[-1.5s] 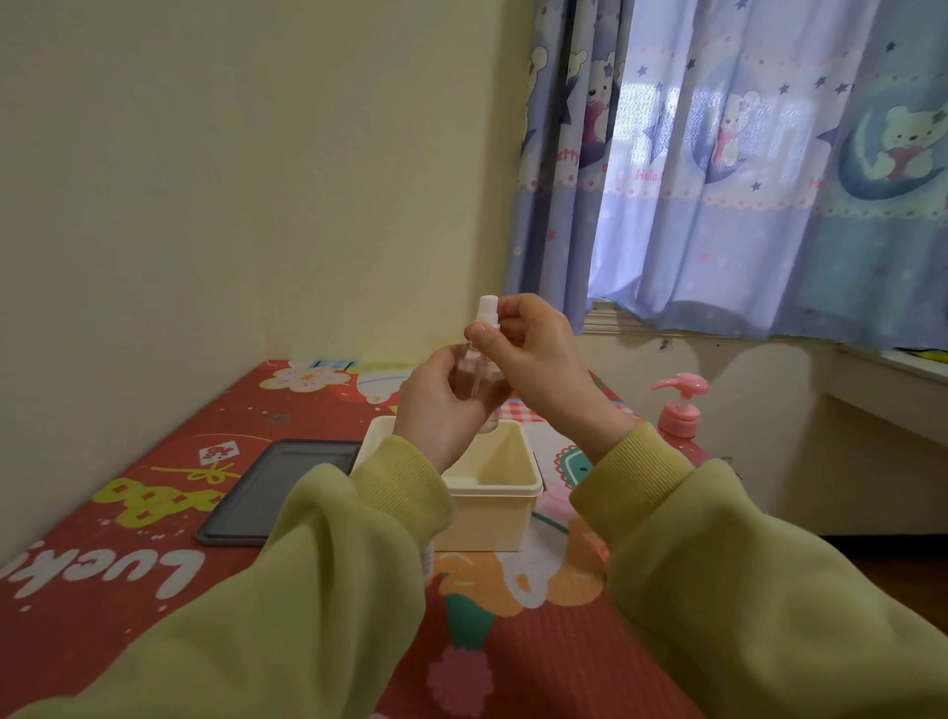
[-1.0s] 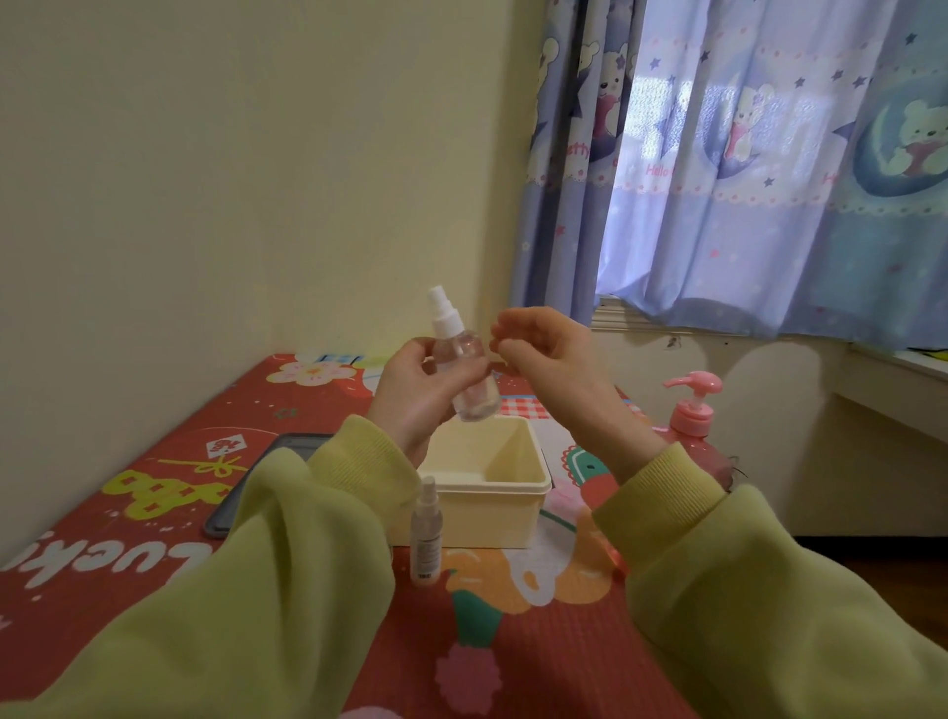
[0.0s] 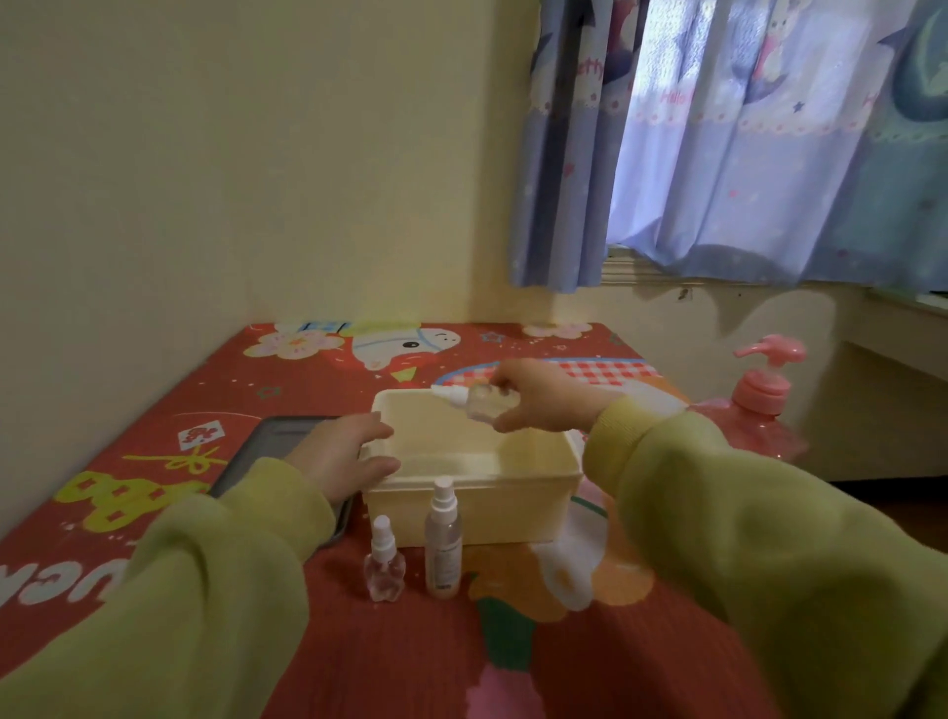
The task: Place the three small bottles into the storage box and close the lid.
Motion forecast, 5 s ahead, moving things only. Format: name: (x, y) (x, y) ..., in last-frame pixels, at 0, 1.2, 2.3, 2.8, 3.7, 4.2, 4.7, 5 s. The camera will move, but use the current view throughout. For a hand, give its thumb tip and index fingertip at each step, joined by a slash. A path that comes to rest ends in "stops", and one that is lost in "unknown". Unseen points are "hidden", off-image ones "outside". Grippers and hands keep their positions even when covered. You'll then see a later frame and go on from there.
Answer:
wide clear spray bottle: (483, 402) (478, 462) stops
slim labeled spray bottle: (443, 541) (443, 541) (446, 535) (458, 425) (482, 468) hidden hidden hidden
left hand: (401, 455)/(397, 415) (397, 470)/(390, 443) (469, 515)/(437, 488) (470, 399)/(453, 396) (384, 461)/(376, 434) (383, 461)/(375, 436) (385, 460)/(377, 436) (361, 449)/(363, 417)
right hand: (492, 422)/(490, 386) (490, 464)/(483, 426) (430, 569)/(450, 542) (450, 471)/(460, 437) (510, 459)/(500, 458) (508, 470)/(500, 476) (505, 469)/(506, 469) (471, 426)/(473, 406)

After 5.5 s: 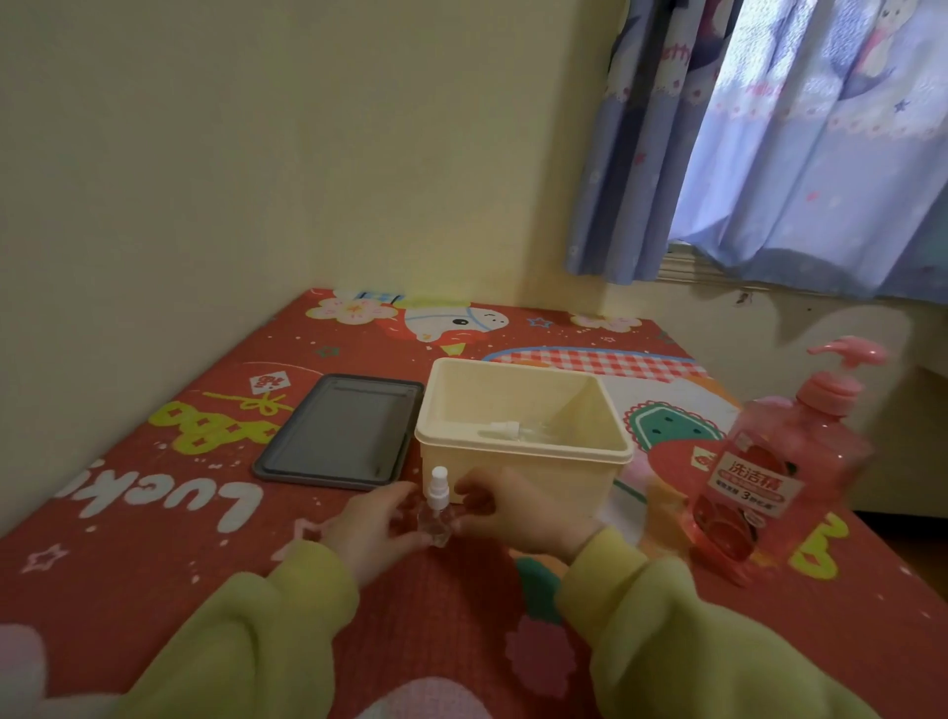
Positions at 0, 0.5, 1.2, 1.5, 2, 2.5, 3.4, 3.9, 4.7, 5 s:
tiny rounded clear spray bottle: (437, 510) (464, 468) (501, 376) (482, 412) (469, 443) (470, 441) hidden hidden hidden hidden
gray plastic lid: (347, 428) (347, 428) (347, 428) (347, 428) (347, 428) (347, 428) (347, 428) (344, 427) (330, 350) (367, 299)
left hand: (438, 539)/(434, 493) (466, 493)/(474, 472) (455, 440)/(438, 411) (453, 440)/(430, 413) (453, 441)/(439, 406) (454, 441)/(441, 402) (335, 477)/(343, 458) (320, 472)/(337, 463) (252, 344)/(222, 317) (310, 379)/(285, 373)
right hand: (448, 523)/(453, 493) (464, 487)/(459, 459) (505, 385)/(502, 358) (490, 418)/(485, 396) (480, 444)/(477, 425) (481, 443)/(480, 424) (353, 441)/(357, 445) (352, 478)/(354, 469) (374, 365)/(361, 344) (401, 281)/(413, 284)

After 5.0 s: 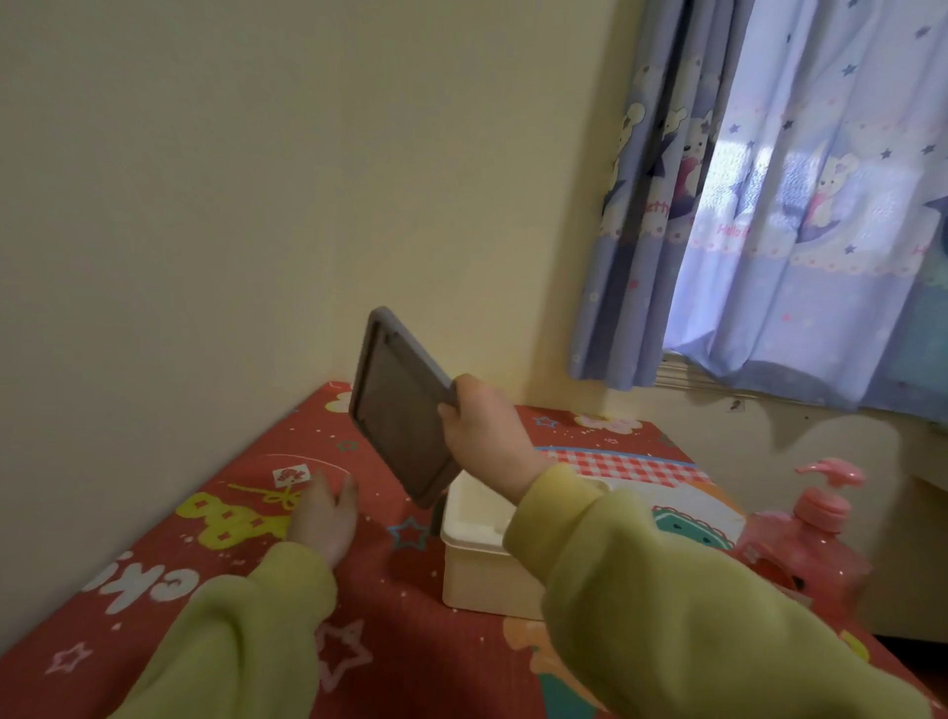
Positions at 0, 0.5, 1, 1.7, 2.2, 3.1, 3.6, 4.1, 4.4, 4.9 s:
gray plastic lid: (406, 406) (485, 387) (546, 418) (542, 484) (533, 501) (533, 507) (527, 506) (528, 514) stops
left hand: (349, 478)/(323, 471) (396, 457)/(409, 481) (467, 427)/(469, 411) (477, 498)/(459, 468) (468, 516)/(453, 494) (468, 507)/(450, 472) (534, 509)/(517, 478) (530, 509)/(517, 484) (514, 498)/(514, 479) (459, 494)/(427, 475)
right hand: (445, 397)/(452, 399) (575, 343)/(577, 318) (644, 432)/(638, 432) (627, 506)/(626, 509) (616, 515)/(619, 525) (612, 514)/(609, 521) (611, 514)/(610, 522) (568, 494)/(569, 494) (521, 495)/(516, 487) (494, 495)/(515, 475)

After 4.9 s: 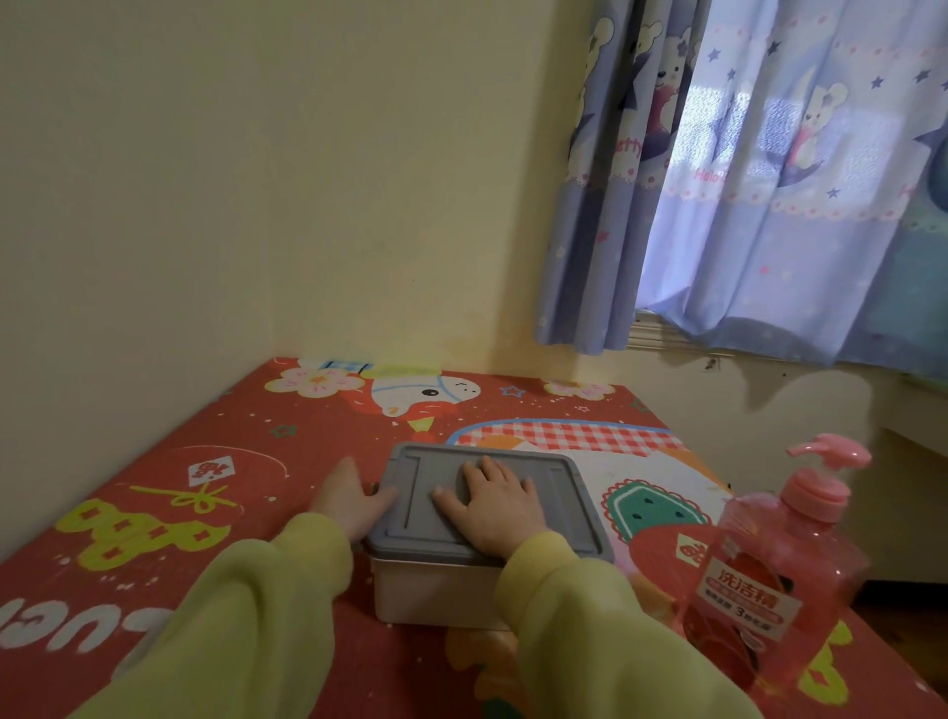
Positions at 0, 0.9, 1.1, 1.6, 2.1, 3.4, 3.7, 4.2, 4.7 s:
left hand: (394, 488)/(360, 466) (435, 504)/(388, 490) (436, 505)/(392, 487) (431, 499)/(387, 481) (453, 503)/(459, 498) (564, 535)/(567, 496) (563, 527)/(562, 508) (557, 517)/(566, 491) (561, 516)/(565, 475)
right hand: (435, 488)/(464, 460) (436, 486)/(465, 460) (437, 486)/(464, 460) (449, 483)/(464, 465) (470, 488)/(465, 469) (566, 509)/(557, 517) (586, 497)/(570, 487) (576, 509)/(570, 520) (572, 519)/(576, 509)

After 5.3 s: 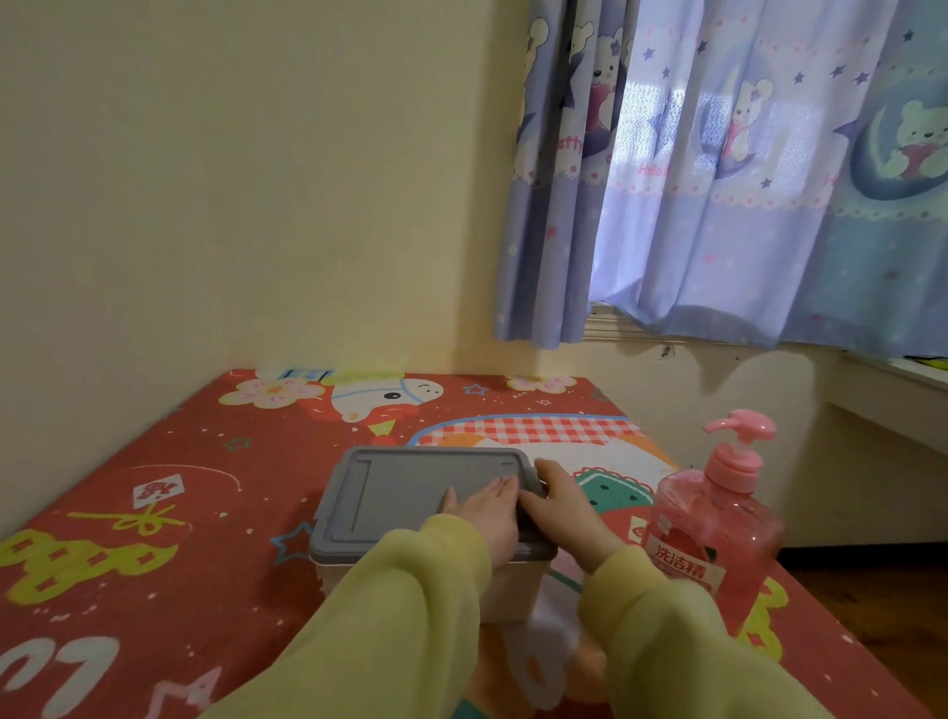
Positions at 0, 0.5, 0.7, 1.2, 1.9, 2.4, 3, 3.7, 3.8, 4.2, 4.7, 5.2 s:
gray plastic lid: (434, 500) (431, 501) (430, 501) (428, 500) (434, 503) (426, 502) (352, 499) (271, 500) (256, 499) (215, 498) (162, 498) (103, 499)
cream storage box: (434, 554) (434, 554) (434, 554) (434, 554) (435, 563) (427, 562) (355, 559) (276, 560) (261, 560) (221, 559) (170, 560) (113, 561)
left hand: (505, 507)/(514, 467) (510, 502)/(512, 467) (510, 505)/(511, 469) (510, 496)/(508, 466) (333, 563)/(339, 530) (325, 557)/(326, 515) (240, 564)/(241, 520) (145, 575)/(150, 529) (133, 578)/(135, 531) (85, 595)/(78, 531) (20, 600)/(6, 535) outside
right hand: (516, 487)/(519, 471) (517, 488)/(512, 473) (527, 505)/(521, 504) (524, 515)/(523, 502) (515, 530)/(521, 538) (506, 533)/(512, 541) (432, 533)/(437, 537) (355, 533)/(362, 532) (346, 533)/(353, 531) (307, 533)/(314, 529) (259, 528)/(264, 527) (200, 534)/(208, 533)

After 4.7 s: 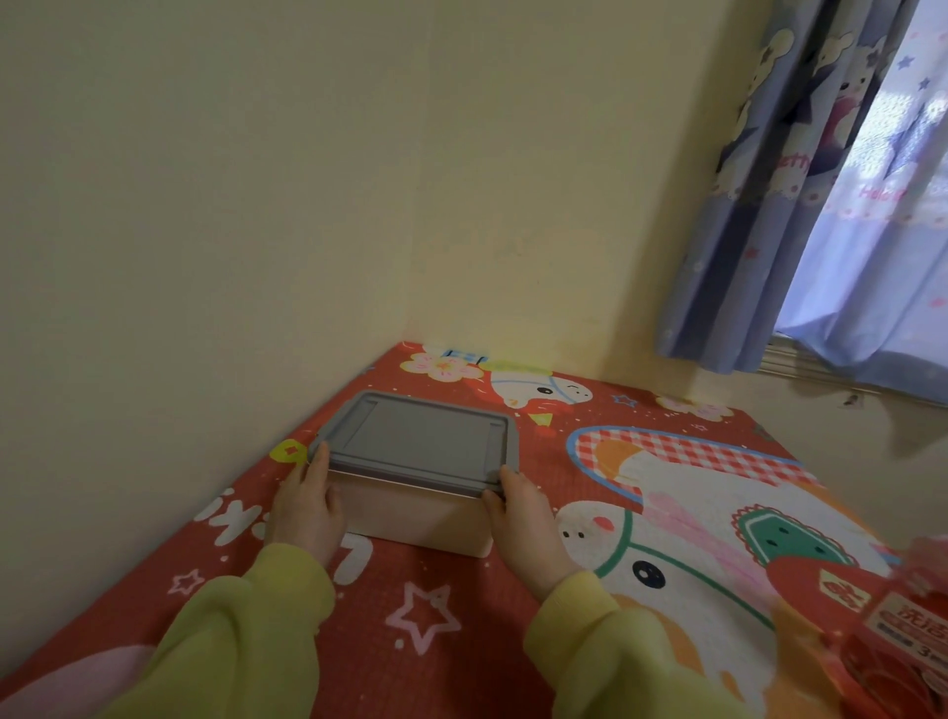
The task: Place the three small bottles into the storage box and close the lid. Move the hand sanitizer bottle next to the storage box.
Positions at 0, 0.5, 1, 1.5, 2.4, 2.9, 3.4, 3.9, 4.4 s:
gray plastic lid: (418, 439) (378, 429) (354, 425) (334, 419) (318, 417) (320, 416) (322, 417) (349, 419) (349, 419)
cream storage box: (415, 489) (376, 479) (352, 474) (332, 468) (319, 466) (319, 465) (320, 467) (342, 466) (342, 466)
left hand: (326, 491)/(317, 440) (288, 486)/(275, 434) (274, 481)/(252, 427) (266, 482)/(243, 424) (255, 479)/(225, 423) (258, 478)/(227, 424) (318, 457)/(299, 415) (465, 469)/(451, 415) (685, 518)/(657, 463)
right hand: (491, 482)/(489, 482) (447, 475)/(446, 476) (421, 469)/(422, 464) (399, 469)/(400, 455) (388, 490)/(386, 453) (387, 494)/(389, 443) (381, 494)/(380, 446) (485, 530)/(489, 487) (732, 585)/(728, 524)

